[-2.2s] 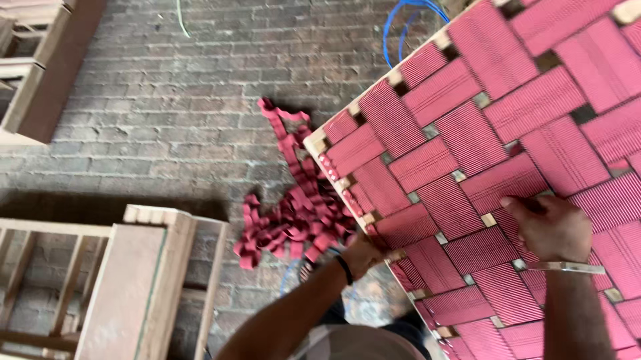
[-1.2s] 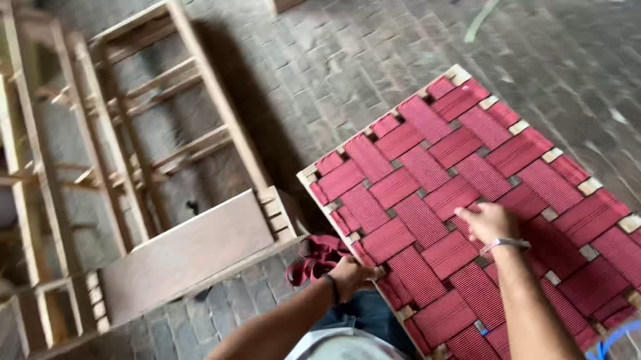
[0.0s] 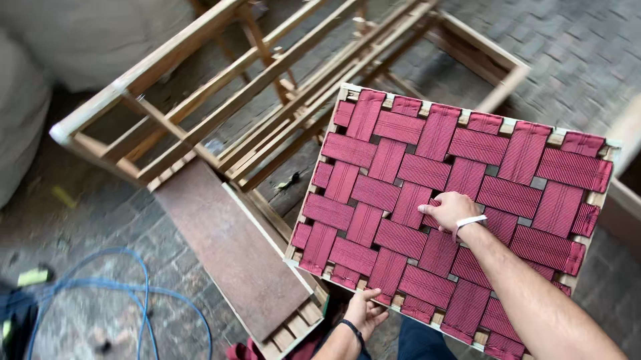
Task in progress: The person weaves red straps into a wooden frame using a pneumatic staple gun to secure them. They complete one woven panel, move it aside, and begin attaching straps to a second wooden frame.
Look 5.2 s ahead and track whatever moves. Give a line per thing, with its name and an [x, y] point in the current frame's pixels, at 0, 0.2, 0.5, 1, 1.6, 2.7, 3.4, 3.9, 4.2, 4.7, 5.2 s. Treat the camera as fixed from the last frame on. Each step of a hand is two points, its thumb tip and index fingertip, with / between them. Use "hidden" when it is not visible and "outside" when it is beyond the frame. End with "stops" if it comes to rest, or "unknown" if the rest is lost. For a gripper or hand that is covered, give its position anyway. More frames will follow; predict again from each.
wooden panel with woven red straps: [451, 215] [412, 163] [368, 142] [361, 152] [334, 155] hidden hidden hidden hidden hidden hidden
left hand: [376, 291]/[380, 291] [360, 235]/[360, 237] [324, 204]/[312, 197] [306, 207]/[287, 207] [377, 318]/[367, 315] outside outside outside outside unknown
right hand: [418, 206]/[434, 212] [390, 153]/[401, 153] [357, 138]/[370, 141] [350, 151]/[358, 152] [366, 197]/[362, 196] outside outside outside outside outside outside

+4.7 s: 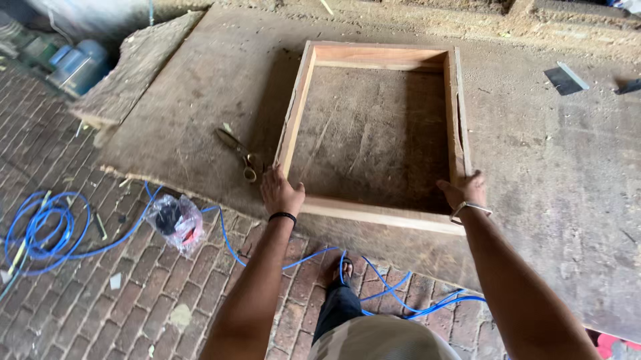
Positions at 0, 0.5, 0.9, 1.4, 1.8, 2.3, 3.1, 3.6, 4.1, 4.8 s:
open rectangular wooden frame: [377, 135] [390, 148] [439, 168] outside outside outside outside outside outside outside
left hand: [299, 184]/[278, 165] [301, 180]/[291, 174] [329, 179]/[321, 168] [481, 278]/[480, 261] outside outside outside outside outside outside
right hand: [440, 183]/[482, 170] [466, 209]/[477, 213] [501, 275]/[521, 290] outside outside outside outside outside outside outside

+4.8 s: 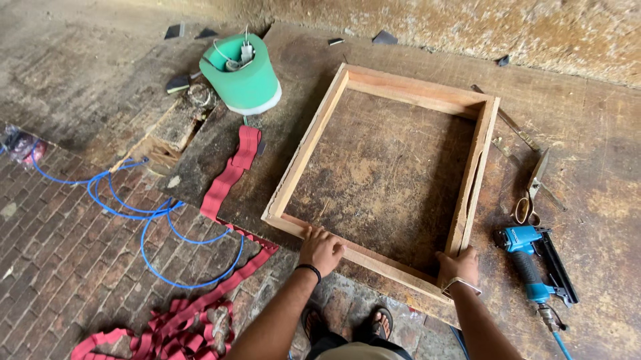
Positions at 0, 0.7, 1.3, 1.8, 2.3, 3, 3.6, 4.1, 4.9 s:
open rectangular wooden frame: [386, 175] [381, 176] [392, 180] [395, 187] [401, 183] stops
left hand: [344, 245]/[336, 243] [338, 279]/[329, 233] [325, 276]/[330, 243] [331, 286]/[333, 250] [265, 281]/[280, 249] outside/[180, 344] outside outside outside
right hand: [436, 255]/[462, 253] [437, 256]/[461, 255] [439, 271]/[467, 268] [441, 279]/[470, 277] [347, 261]/[341, 256] [210, 344]/[207, 349] [161, 358]/outside [138, 357]/outside [142, 353]/[149, 354]

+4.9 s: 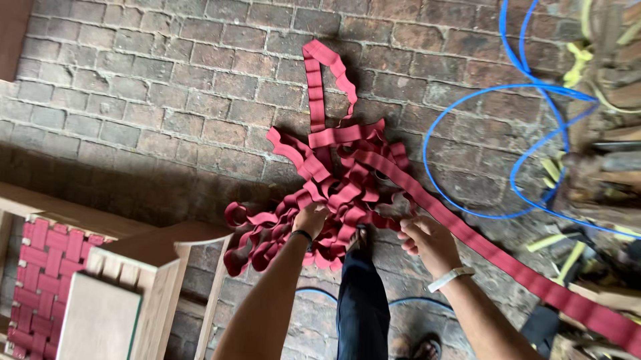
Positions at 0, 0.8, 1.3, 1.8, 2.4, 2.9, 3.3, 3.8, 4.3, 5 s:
open rectangular wooden frame: outside outside outside outside outside outside outside [628, 359] outside outside
long red webbing strap: [325, 180] [332, 155] [369, 175] [478, 292] outside outside outside outside outside outside
left hand: [326, 214]/[329, 210] [329, 173]/[326, 160] [370, 204]/[368, 195] [443, 347]/[448, 350] outside outside outside outside outside outside
right hand: [407, 222]/[402, 224] [378, 208]/[376, 211] [382, 196]/[371, 200] [540, 291]/[521, 262] outside outside outside outside outside outside

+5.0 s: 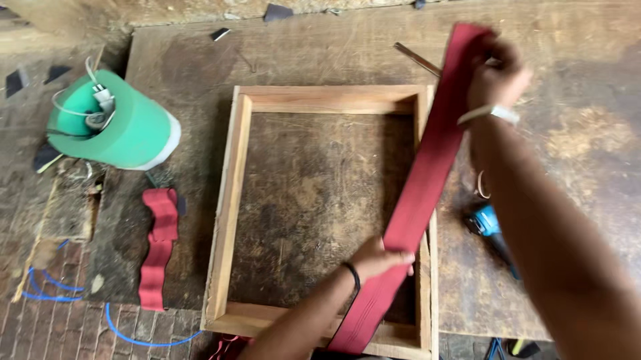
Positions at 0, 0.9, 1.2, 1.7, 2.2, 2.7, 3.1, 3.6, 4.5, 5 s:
long red webbing strap: [416, 200] [371, 211] [369, 211] [369, 208] [379, 185] [383, 165] [381, 162] [379, 163] [390, 173] [376, 202]
blue and black pneumatic staple gun: [489, 228] [489, 228] [489, 228] [489, 228] [489, 228] [506, 224] [453, 91] [434, 85] [414, 79] [413, 153]
left hand: [411, 257]/[409, 256] [394, 136]/[394, 131] [398, 136]/[403, 125] [412, 138]/[414, 125] [405, 93]/[406, 95] [409, 69]/[410, 69] [407, 70]/[404, 70] [399, 84]/[398, 70] [391, 152]/[386, 143] [344, 197]/[344, 191]
right hand: [484, 60]/[483, 47] [413, 149]/[419, 129] [419, 140]/[424, 117] [433, 133]/[430, 124] [483, 165]/[490, 161] [490, 235]/[513, 220] [438, 91]/[442, 94] [423, 89]/[424, 91] [404, 90]/[409, 94] [403, 157]/[401, 153]

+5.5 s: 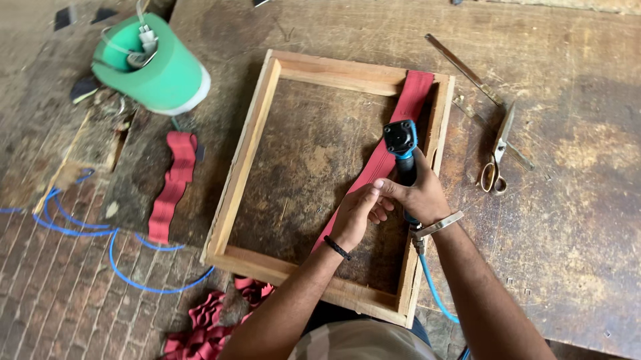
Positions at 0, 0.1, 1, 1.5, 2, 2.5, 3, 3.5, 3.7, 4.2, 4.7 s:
long red webbing strap: [173, 185] [173, 185] [217, 176] [216, 172] [229, 273] [300, 213] [319, 177] [328, 164] [330, 163] [357, 131] [361, 133]
blue and black pneumatic staple gun: [405, 162] [398, 166] [371, 196] [367, 184] [367, 184] [367, 184] [367, 184] [367, 184] [367, 184] [377, 154] [413, 75]
left hand: [374, 189]/[389, 195] [373, 197]/[381, 199] [197, 190]/[194, 181] [198, 195]/[187, 176] [186, 308]/[184, 297] [295, 167]/[283, 153] [315, 105]/[306, 88] [342, 88]/[344, 70] [347, 85]/[347, 77] [377, 8]/[377, 8] [379, 7]/[376, 8]
right hand: [377, 184]/[397, 150] [373, 192]/[393, 165] [336, 209]/[335, 194] [271, 218]/[271, 206] [258, 244]/[252, 228] [303, 176]/[299, 166] [332, 118]/[339, 115] [351, 89]/[357, 73] [353, 83]/[357, 75] [364, 167]/[370, 142] [391, 89]/[406, 81]

